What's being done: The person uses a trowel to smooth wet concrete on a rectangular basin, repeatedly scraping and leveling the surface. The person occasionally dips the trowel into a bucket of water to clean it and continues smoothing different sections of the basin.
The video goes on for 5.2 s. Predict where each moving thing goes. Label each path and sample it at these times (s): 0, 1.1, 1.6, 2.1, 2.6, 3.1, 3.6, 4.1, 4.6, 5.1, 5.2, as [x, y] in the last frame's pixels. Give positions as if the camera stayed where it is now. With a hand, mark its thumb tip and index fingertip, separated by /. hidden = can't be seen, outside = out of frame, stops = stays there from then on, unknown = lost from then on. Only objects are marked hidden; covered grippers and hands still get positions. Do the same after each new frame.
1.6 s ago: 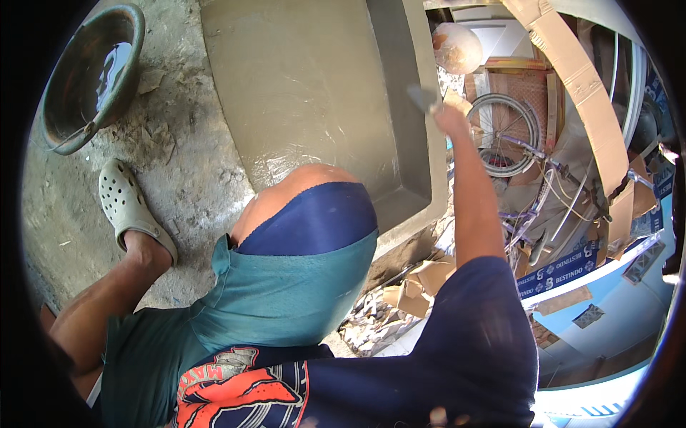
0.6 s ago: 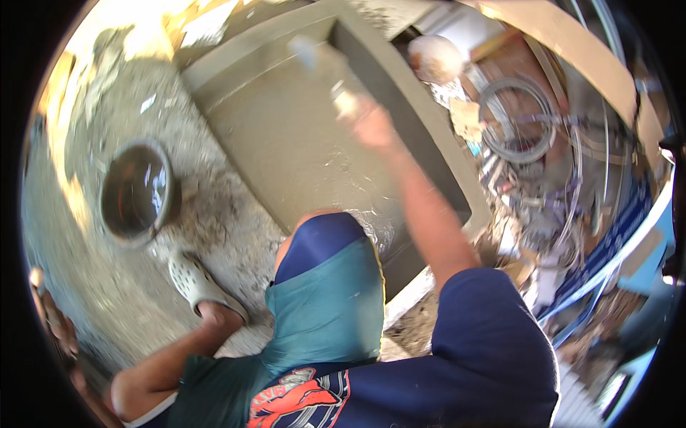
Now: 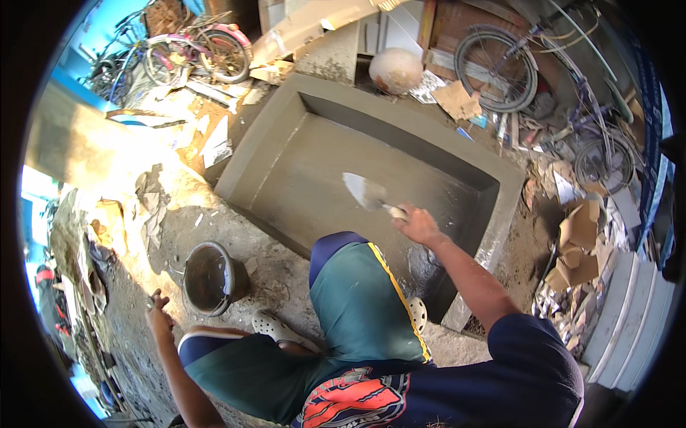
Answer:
pointed steel trowel with wooden handle: [376, 200] [337, 192] [69, 171] [84, 65] [166, 218] [148, 261] [178, 258] [168, 228] [182, 229] [193, 188] [220, 161]
cement-stained water bucket: [212, 278] [212, 283] [103, 236] [122, 199] [171, 252] [157, 238] [187, 233] stops
small white packet: [151, 303] [187, 296] [69, 263] [42, 231] [60, 116] [85, 64] [176, 21] [225, 59] [218, 68] stops
left hand: [155, 294]/[158, 290] [182, 286]/[189, 289] [69, 258]/[79, 266] [41, 209]/[46, 223] [51, 163]/[49, 169] [94, 47]/[90, 53] [189, 12]/[181, 19] [220, 60]/[224, 59] [216, 67]/[223, 68] stops
right hand: [394, 222]/[401, 209] [351, 236]/[367, 227] [48, 232]/[77, 227] [64, 141]/[69, 152] [141, 222]/[158, 245] [134, 243]/[144, 257] [171, 238]/[175, 250] [160, 210]/[156, 223] [168, 213]/[169, 224] [173, 166]/[175, 180] [198, 142]/[202, 156]

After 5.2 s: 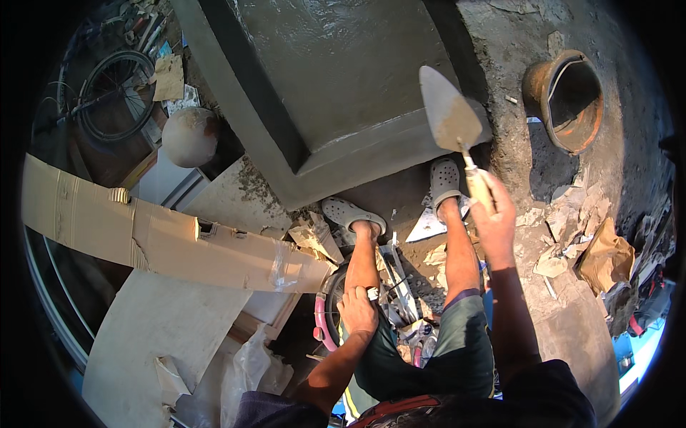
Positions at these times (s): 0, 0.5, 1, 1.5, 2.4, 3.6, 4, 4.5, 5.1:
pointed steel trowel with wooden handle: [460, 139] [323, 143] [262, 111] [294, 150] [285, 127] [302, 162] [412, 121] [382, 138] [595, 135]
small white packet: [373, 294] [368, 299] [368, 302] [364, 299] [359, 298] [363, 295] [365, 296] [360, 290] [356, 281]
left hand: [368, 300]/[362, 294] [366, 304]/[360, 297] [365, 307]/[358, 298] [362, 306]/[355, 297] [356, 305]/[349, 296] [360, 300]/[353, 293] [362, 300]/[355, 293] [357, 294]/[352, 290] [355, 288]/[348, 283]
right hand: [472, 200]/[482, 173] [335, 150]/[339, 137] [270, 108]/[266, 107] [304, 149]/[306, 146] [296, 125]/[291, 128] [316, 149]/[320, 148] [415, 106]/[423, 105] [387, 129]/[391, 125] [607, 167]/[616, 160]

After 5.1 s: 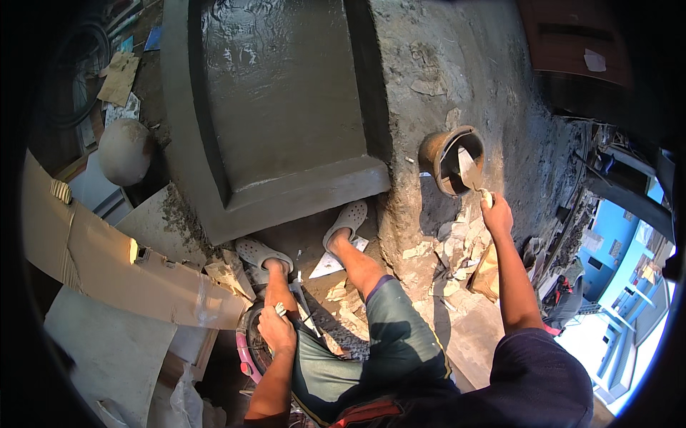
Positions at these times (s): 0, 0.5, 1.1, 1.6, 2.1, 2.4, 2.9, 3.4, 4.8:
pointed steel trowel with wooden handle: [475, 181] [462, 176] [314, 171] [229, 160] [212, 128] [208, 122] [223, 173] [197, 77] [254, 188]
small white packet: [281, 309] [279, 324] [288, 324] [283, 330] [274, 331] [271, 330] [270, 324] [277, 326] [287, 327]
left hand: [281, 316]/[275, 312] [281, 329]/[275, 326] [284, 329]/[280, 324] [282, 336]/[274, 328] [273, 337]/[266, 326] [270, 335]/[263, 324] [269, 330]/[261, 321] [276, 331]/[268, 324] [285, 332]/[277, 325]
right hand: [484, 202]/[492, 196] [466, 203]/[473, 194] [322, 205]/[326, 184] [240, 162]/[236, 160] [222, 132]/[221, 125] [219, 127]/[217, 123] [232, 176]/[231, 172] [214, 86]/[213, 69] [263, 183]/[264, 178]

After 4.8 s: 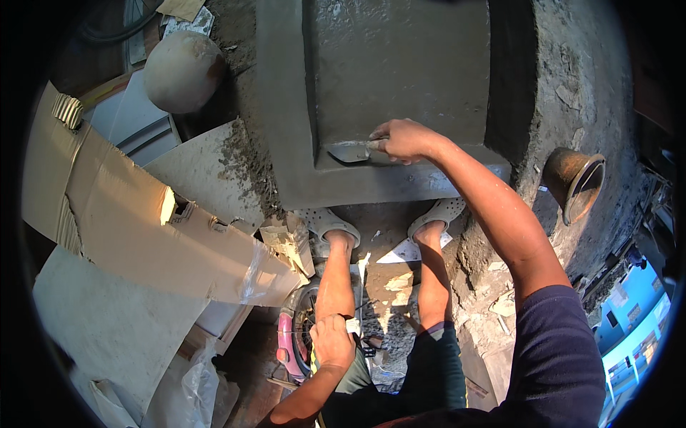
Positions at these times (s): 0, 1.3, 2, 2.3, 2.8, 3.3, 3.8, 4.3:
pointed steel trowel with wooden handle: [362, 150] [479, 164] [482, 245] [479, 290] [462, 288] [459, 288] [467, 235] [470, 207]
small white packet: [353, 325] [353, 329] [359, 307] [361, 303] [366, 301] [373, 296] [368, 301] [361, 308]
left hand: [348, 330]/[341, 321] [352, 333]/[344, 325] [361, 313]/[352, 307] [359, 309]/[350, 304] [363, 308]/[357, 299] [368, 305]/[364, 294] [363, 309]/[359, 298] [356, 316]/[351, 305]
right hand: [380, 147]/[377, 140] [497, 158]/[501, 169] [473, 286]/[477, 281] [463, 316]/[472, 307] [456, 326]/[463, 317] [454, 325]/[464, 308] [461, 264]/[468, 255] [463, 234]/[468, 228]

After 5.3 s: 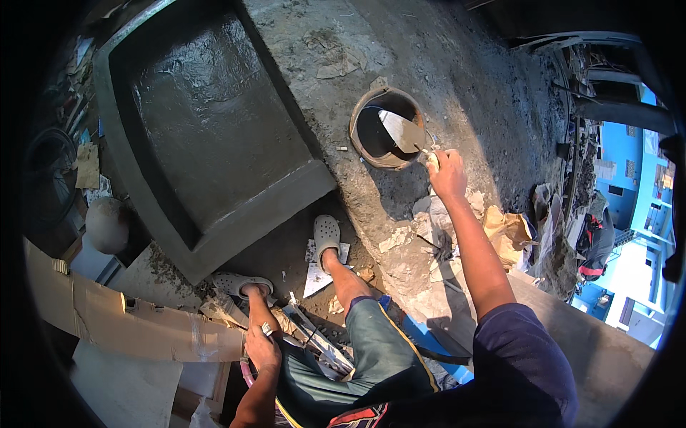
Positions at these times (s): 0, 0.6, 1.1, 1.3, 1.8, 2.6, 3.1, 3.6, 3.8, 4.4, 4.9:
pointed steel trowel with wooden handle: [414, 142] [398, 155] [352, 202] [323, 213] [237, 272] [334, 200] [240, 262] [208, 281] [212, 294] [296, 216] [330, 217]
small white packet: [267, 330] [275, 356] [280, 351] [282, 352] [280, 356] [296, 363] [302, 361] [306, 359] [306, 359] [302, 361] [301, 360]
left hand: [269, 337]/[261, 331] [283, 362]/[274, 360] [282, 358]/[275, 357] [284, 357]/[277, 357] [281, 361]/[276, 360] [298, 369]/[289, 365] [302, 367]/[294, 365] [305, 363]/[300, 362] [305, 364]/[300, 362] [303, 366]/[295, 364] [299, 366]/[293, 363]
right hand: [428, 165]/[435, 153] [422, 177]/[424, 163] [376, 222]/[377, 208] [346, 229]/[346, 216] [253, 287]/[254, 277] [337, 212]/[337, 210] [247, 281]/[251, 274] [219, 300]/[221, 290] [223, 308]/[224, 297] [303, 236]/[307, 228] [333, 231]/[332, 229]

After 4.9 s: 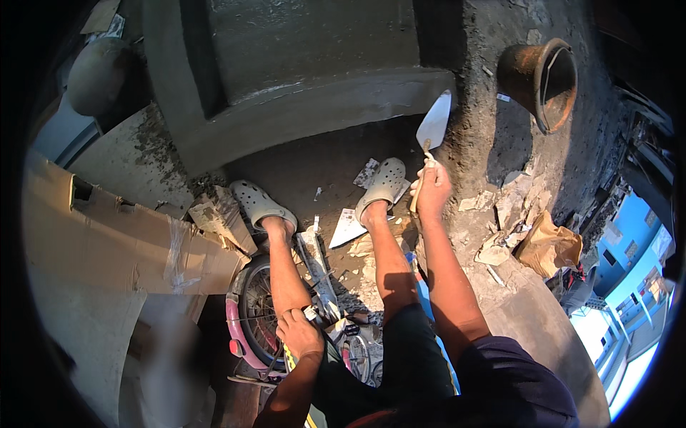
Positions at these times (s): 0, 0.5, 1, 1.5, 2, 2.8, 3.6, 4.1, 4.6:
pointed steel trowel with wooden handle: [429, 142] [212, 186] [211, 113] outside outside outside outside [215, 135] [212, 56]
small white packet: [310, 314] [312, 311] [296, 303] [294, 304] [291, 300] [300, 299] [301, 302] [294, 297] [289, 298]
left hand: [306, 321]/[298, 315] [308, 318]/[301, 313] [295, 310]/[287, 305] [290, 311]/[286, 309] [288, 307]/[281, 305] [301, 309]/[286, 302] [306, 313]/[289, 304] [296, 305]/[284, 301] [287, 304]/[280, 301]
right hand: [428, 162]/[423, 159] [229, 208]/[234, 196] [233, 115]/[247, 103] outside outside outside outside [243, 136]/[241, 120] [228, 45]/[225, 63]

